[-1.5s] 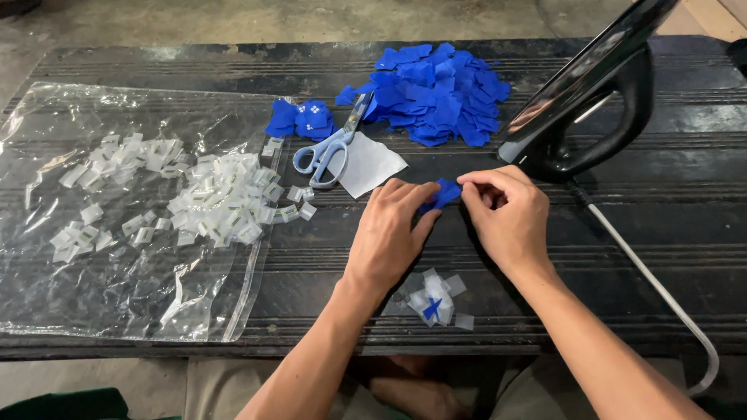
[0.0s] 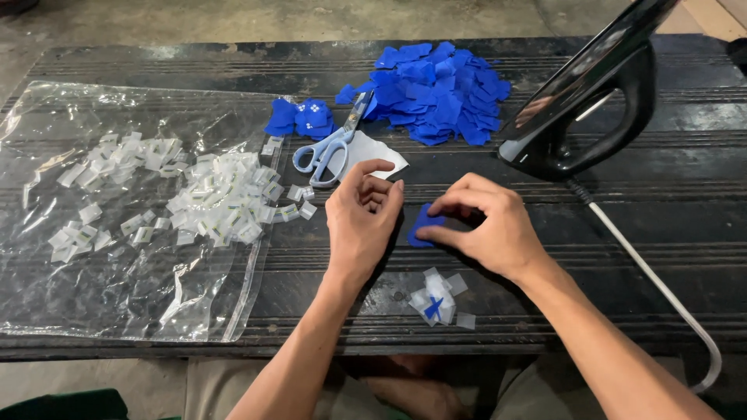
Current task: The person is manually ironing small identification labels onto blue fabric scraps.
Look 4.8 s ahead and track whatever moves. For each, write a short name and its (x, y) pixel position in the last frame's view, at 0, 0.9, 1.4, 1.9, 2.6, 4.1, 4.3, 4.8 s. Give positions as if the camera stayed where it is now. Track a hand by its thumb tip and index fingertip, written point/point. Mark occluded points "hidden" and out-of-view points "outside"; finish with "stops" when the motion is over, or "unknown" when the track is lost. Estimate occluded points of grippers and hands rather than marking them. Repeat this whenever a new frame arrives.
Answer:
small translucent label: (307, 210) (307, 210) (309, 213) (403, 195) (434, 206) (439, 202) (439, 202) (440, 210)
left hand: (397, 184)/(393, 170) (356, 193)/(363, 183) (318, 213)/(300, 187) (402, 183)/(366, 172) (431, 198)/(404, 173) (431, 206)/(403, 177) (430, 206)/(404, 178) (431, 235)/(427, 206)
right hand: (416, 236)/(428, 213) (432, 214)/(434, 200) (435, 204)/(436, 200) (437, 198)/(432, 198) (446, 196)/(442, 194) (437, 219)/(441, 197) (438, 217)/(441, 195) (443, 223)/(440, 202)

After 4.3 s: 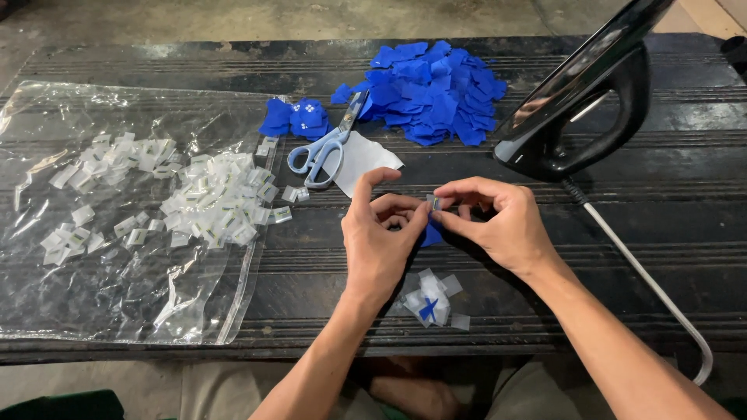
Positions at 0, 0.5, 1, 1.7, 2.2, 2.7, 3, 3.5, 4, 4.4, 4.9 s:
small translucent label: (433, 203) (434, 211) (430, 220) stops
left hand: (424, 208)/(398, 179) (425, 236)/(421, 207) (425, 243)/(419, 211) (427, 242)/(419, 211) stops
right hand: (433, 218)/(435, 196) (437, 224)/(434, 203) (431, 234)/(429, 211) (430, 233)/(427, 210) (429, 233)/(427, 211) (430, 234)/(427, 211) (430, 233)/(427, 210) (428, 235)/(427, 211) (427, 234)/(425, 211) (428, 234)/(426, 212) (437, 235)/(434, 205)

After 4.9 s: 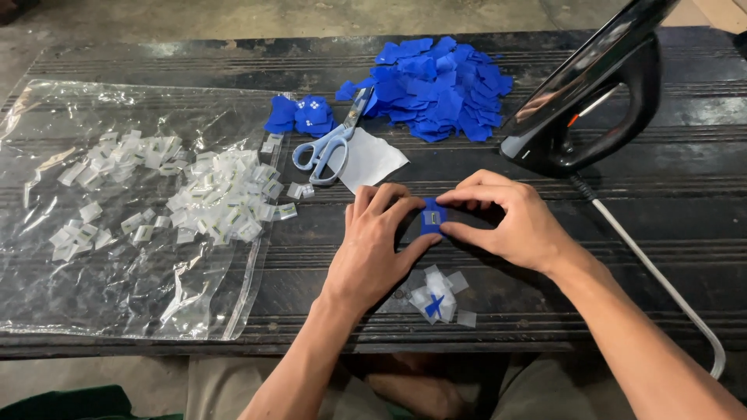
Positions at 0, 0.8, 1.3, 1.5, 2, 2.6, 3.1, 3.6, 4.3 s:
white paper sheet: (370, 160) (371, 156) (434, 201) (438, 208) (435, 217) (435, 221) stops
left hand: (437, 239)/(423, 209) (373, 186)/(372, 184) (424, 232)/(426, 230) (428, 239)/(431, 240) (443, 256)/(435, 245) (423, 241)/(412, 212) (428, 243)/(416, 210) stops
right hand: (442, 231)/(439, 201) (447, 217)/(444, 197) (473, 178)/(468, 159) (460, 207)/(459, 176) (452, 217)/(457, 186) (444, 237)/(446, 207) (444, 235)/(446, 205) (514, 161)/(551, 173) (620, 86)/(611, 122)

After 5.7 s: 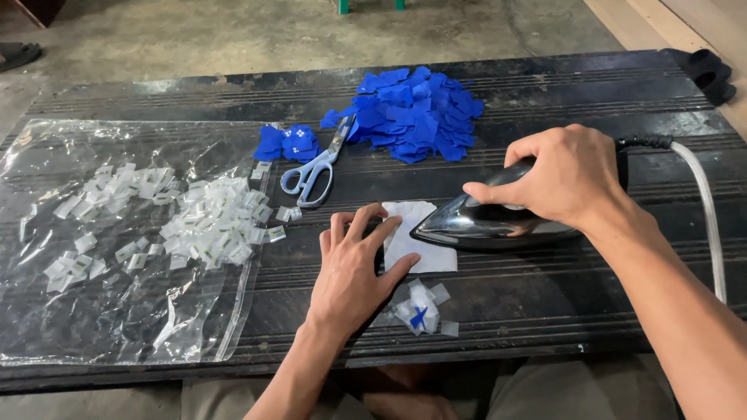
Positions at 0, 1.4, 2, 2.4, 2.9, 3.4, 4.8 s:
black electric iron: (514, 210) (515, 208) (512, 213) (514, 211) (533, 116) stops
left hand: (417, 257)/(400, 221) (416, 258)/(399, 221) (417, 258)/(401, 222) (417, 257)/(400, 222) (415, 258)/(400, 222) (416, 257)/(399, 222) (399, 242)/(403, 244)
right hand: (468, 189)/(514, 181) (472, 190)/(514, 181) (469, 194)/(511, 186) (471, 192)/(511, 183) (577, 62)/(589, 119) (604, 89)/(578, 121) (456, 200)/(466, 217)

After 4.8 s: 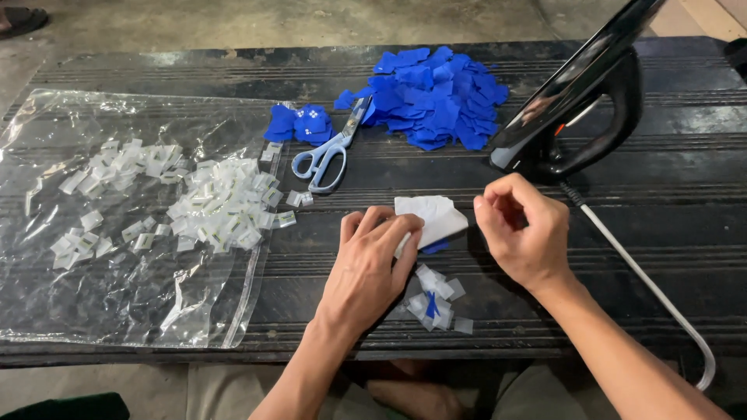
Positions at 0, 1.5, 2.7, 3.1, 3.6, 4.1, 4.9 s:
blue fabric scrap: (435, 245) (430, 225) (428, 233) (427, 231) (430, 229) (421, 224) (403, 189)
small translucent label: hidden (430, 223) (428, 227) (429, 228) (428, 226) (421, 223) (403, 186)
white paper sheet: (428, 220) (363, 176) stops
left hand: (417, 236)/(420, 238) (424, 229)/(412, 202) (424, 242)/(422, 221) (425, 245)/(420, 216) (424, 242)/(419, 212) (415, 237)/(417, 199) (397, 194)/(394, 180)
right hand: (480, 194)/(489, 212) (436, 218)/(440, 209) (434, 226)/(433, 217) (436, 225)/(438, 227) (451, 278)/(446, 276) (431, 237)/(429, 200) (433, 222)/(433, 193)

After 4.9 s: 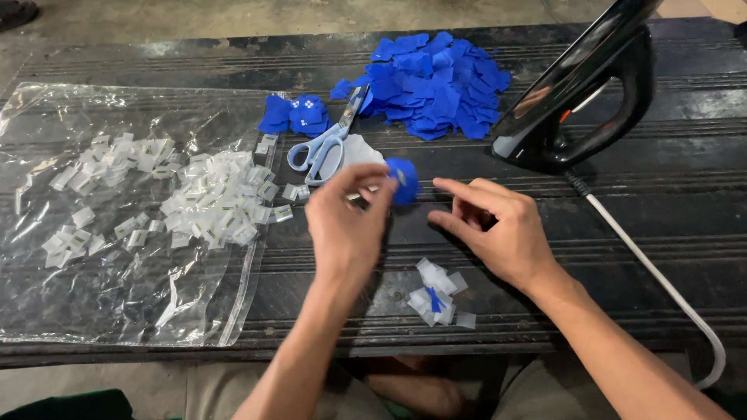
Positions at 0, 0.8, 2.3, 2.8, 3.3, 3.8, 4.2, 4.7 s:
blue fabric scrap: (402, 181) (309, 109) (311, 117) stops
small translucent label: (402, 177) hidden (311, 116) stops
blue fabric scrap: hidden hidden (441, 180) (440, 189) (433, 195) (429, 220) stops
left hand: (395, 186)/(392, 172) (308, 126)/(310, 124) (415, 216)/(444, 207) (435, 189)/(432, 151) (423, 200)/(426, 191) (422, 221)/(418, 215) (429, 228)/(424, 228) (446, 276)/(430, 220)
right hand: (433, 214)/(433, 185) (439, 203)/(437, 198) (454, 197)/(454, 184) (454, 199)/(448, 189) (451, 201)/(449, 175) (440, 207)/(437, 200) (436, 211)/(431, 208) (432, 219)/(429, 206)

